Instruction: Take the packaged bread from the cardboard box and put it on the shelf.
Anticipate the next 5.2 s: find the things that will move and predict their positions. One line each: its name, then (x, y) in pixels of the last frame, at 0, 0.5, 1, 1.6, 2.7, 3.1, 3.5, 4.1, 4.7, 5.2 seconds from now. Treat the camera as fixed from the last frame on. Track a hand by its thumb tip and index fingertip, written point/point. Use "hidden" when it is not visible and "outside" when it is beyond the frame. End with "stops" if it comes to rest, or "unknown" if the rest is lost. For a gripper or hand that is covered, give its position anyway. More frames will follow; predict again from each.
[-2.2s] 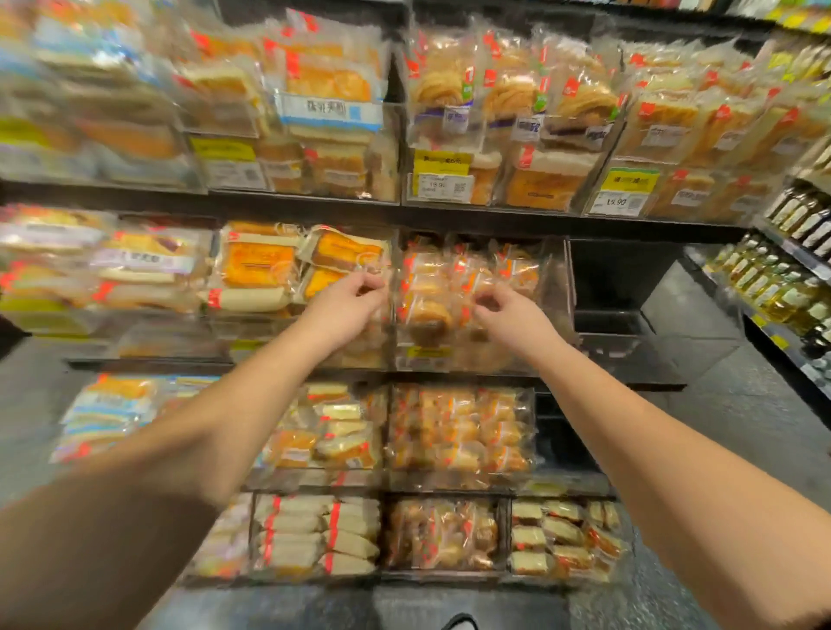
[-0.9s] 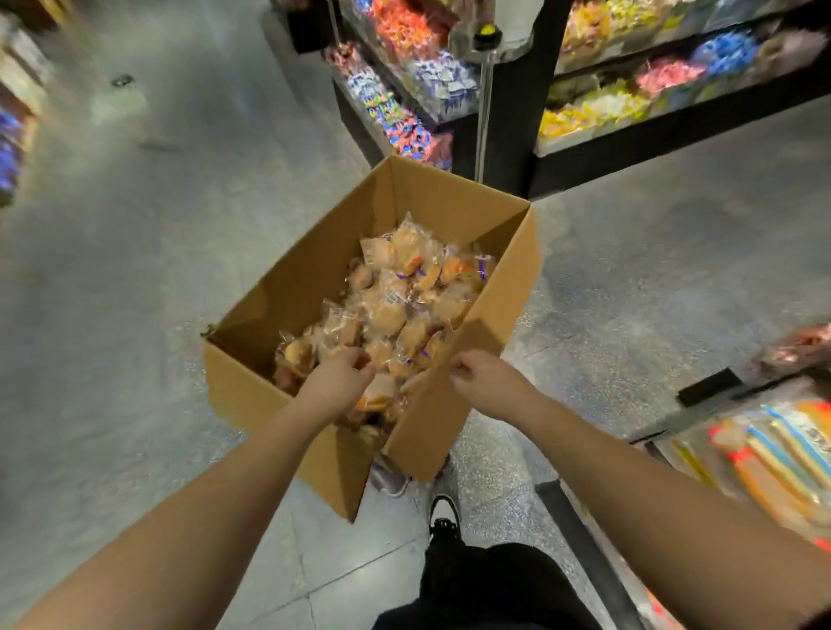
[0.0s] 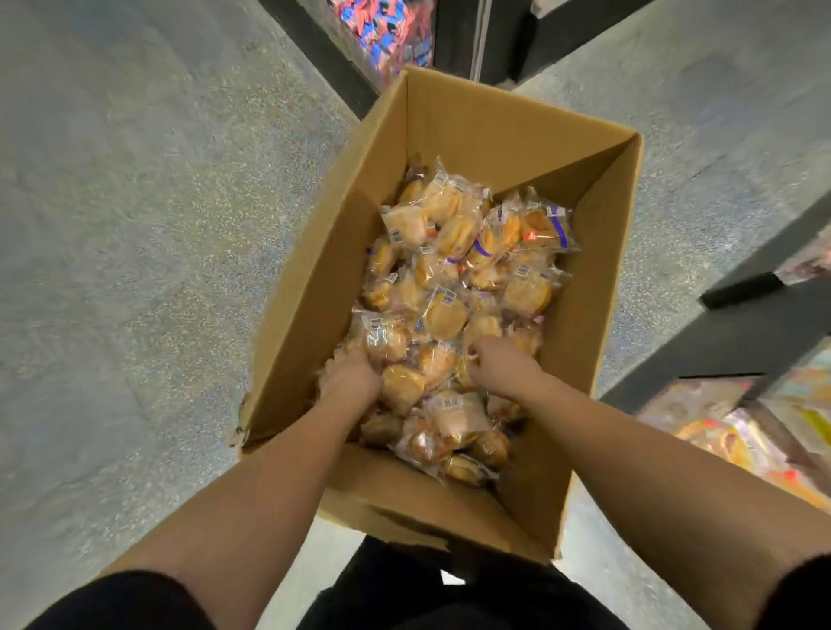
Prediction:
orange-striped packaged bun: hidden hidden (356, 401) (387, 352) outside outside hidden hidden hidden hidden
purple-striped packaged bread: hidden hidden hidden (474, 351) outside outside hidden hidden hidden hidden
left hand: (377, 369)/(355, 348) (348, 391)/(334, 371) (363, 401)/(323, 377) (388, 378)/(385, 343) outside outside unknown
right hand: (474, 367)/(471, 354) (402, 415)/(409, 365) (409, 395)/(409, 360) (487, 371)/(451, 366) outside unknown

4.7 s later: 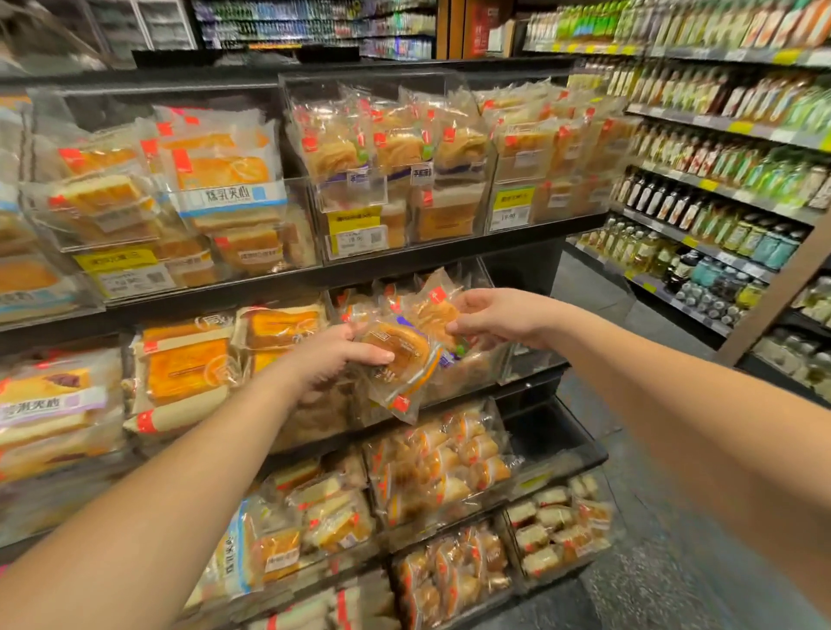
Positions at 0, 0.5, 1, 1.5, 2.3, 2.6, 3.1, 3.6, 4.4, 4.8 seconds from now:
orange-striped packaged bun: (400, 362) (460, 317) (474, 301) (477, 303) (465, 314) (466, 313) (473, 302) (480, 266) (476, 299) (468, 311)
purple-striped packaged bread: (432, 318) (526, 289) (537, 293) (496, 304) (481, 308) (480, 309) (493, 305) (522, 287) hidden hidden
left hand: (404, 359)/(397, 336) (472, 309)/(460, 307) (481, 292)/(471, 291) (481, 289)/(464, 302) (474, 292)/(430, 305) (472, 292)/(433, 303) (480, 293)/(464, 302) (482, 265)/(479, 264) (446, 281)/(439, 271) (445, 297)/(443, 299)
right hand: (445, 326)/(441, 318) (538, 293)/(535, 280) (548, 295)/(543, 277) (506, 303)/(495, 289) (496, 304)/(481, 284) (494, 309)/(488, 300) (514, 300)/(501, 295) (508, 255)/(498, 267) (472, 295)/(476, 287) (467, 313)/(446, 296)

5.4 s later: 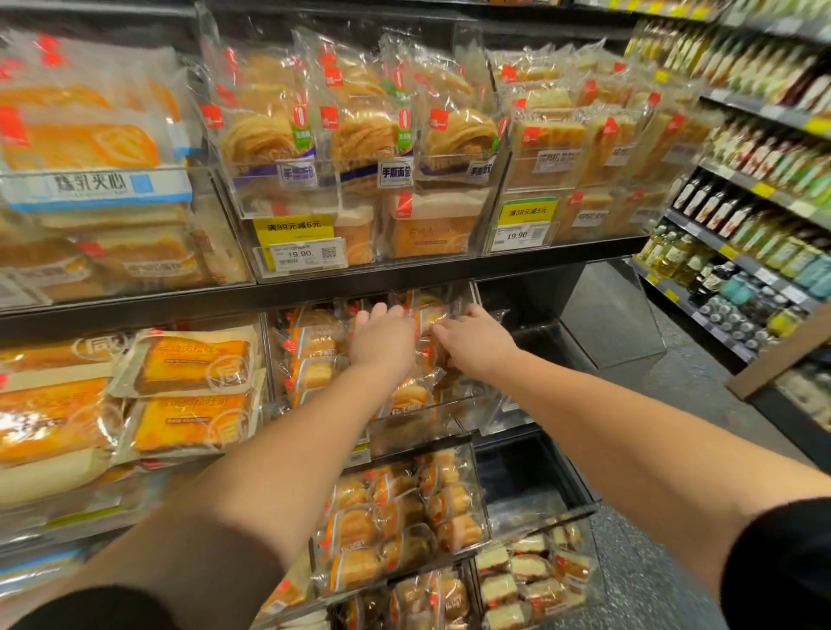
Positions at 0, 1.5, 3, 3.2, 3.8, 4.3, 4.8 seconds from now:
right hand: (454, 358)/(437, 333) outside unknown

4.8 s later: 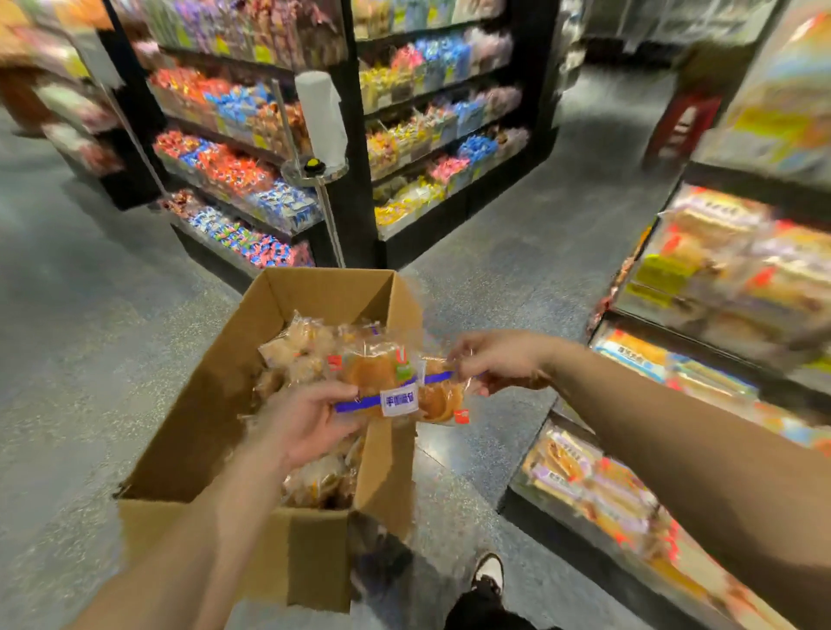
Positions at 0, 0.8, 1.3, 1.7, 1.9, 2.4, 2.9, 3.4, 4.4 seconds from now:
purple-striped packaged bread: (377, 377) outside outside outside outside outside outside outside outside
purple-striped packaged bread: (441, 391) outside outside hidden hidden outside outside outside outside
left hand: (366, 401)/(378, 383) outside outside outside outside outside outside outside outside
right hand: (456, 382)/(446, 372) outside outside unknown

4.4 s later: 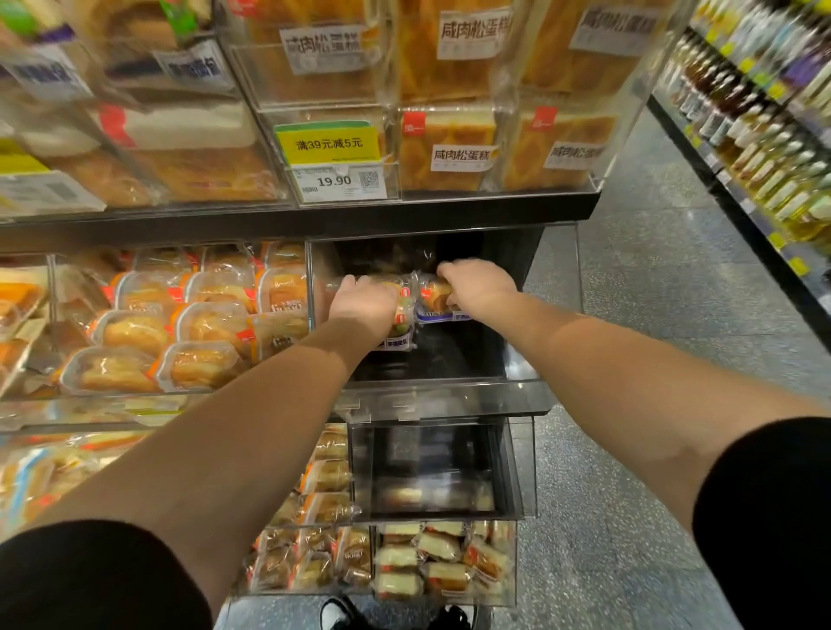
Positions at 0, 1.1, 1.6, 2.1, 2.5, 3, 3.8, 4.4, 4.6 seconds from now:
purple-striped packaged bread: (393, 318) (393, 322) (366, 344) (366, 344) hidden hidden hidden hidden hidden
left hand: (369, 319)/(382, 295) (377, 315)/(387, 289) (190, 410)/(189, 377) outside outside outside outside outside outside
right hand: (452, 297)/(442, 271) (455, 300)/(457, 263) (322, 361)/(343, 319) outside outside outside outside outside outside

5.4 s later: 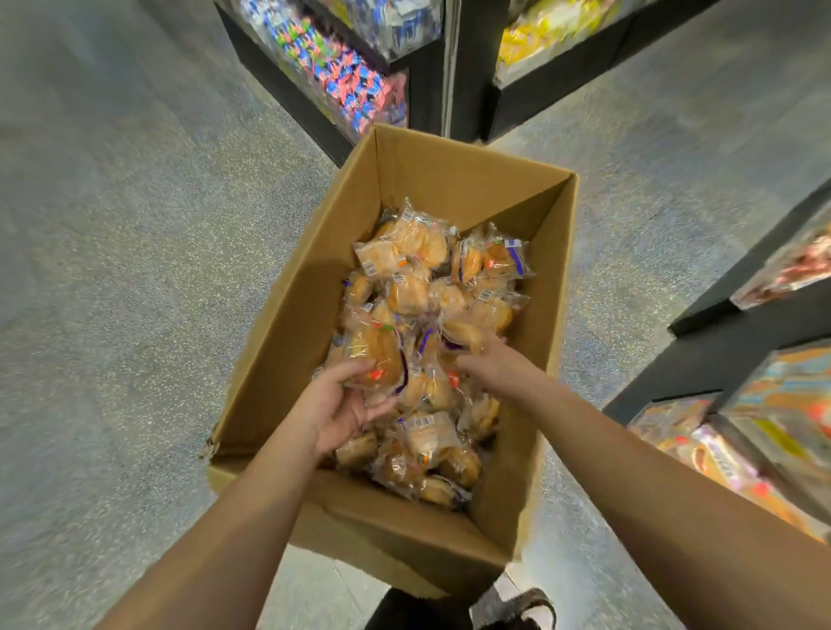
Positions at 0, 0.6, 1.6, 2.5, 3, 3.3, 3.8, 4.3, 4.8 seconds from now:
purple-striped packaged bread: (377, 356) (788, 526) hidden hidden hidden hidden outside outside outside
purple-striped packaged bread: (454, 344) (763, 521) outside hidden hidden outside outside outside outside
left hand: (379, 368)/(387, 360) (804, 568)/(785, 500) unknown
right hand: (450, 363)/(462, 335) outside unknown

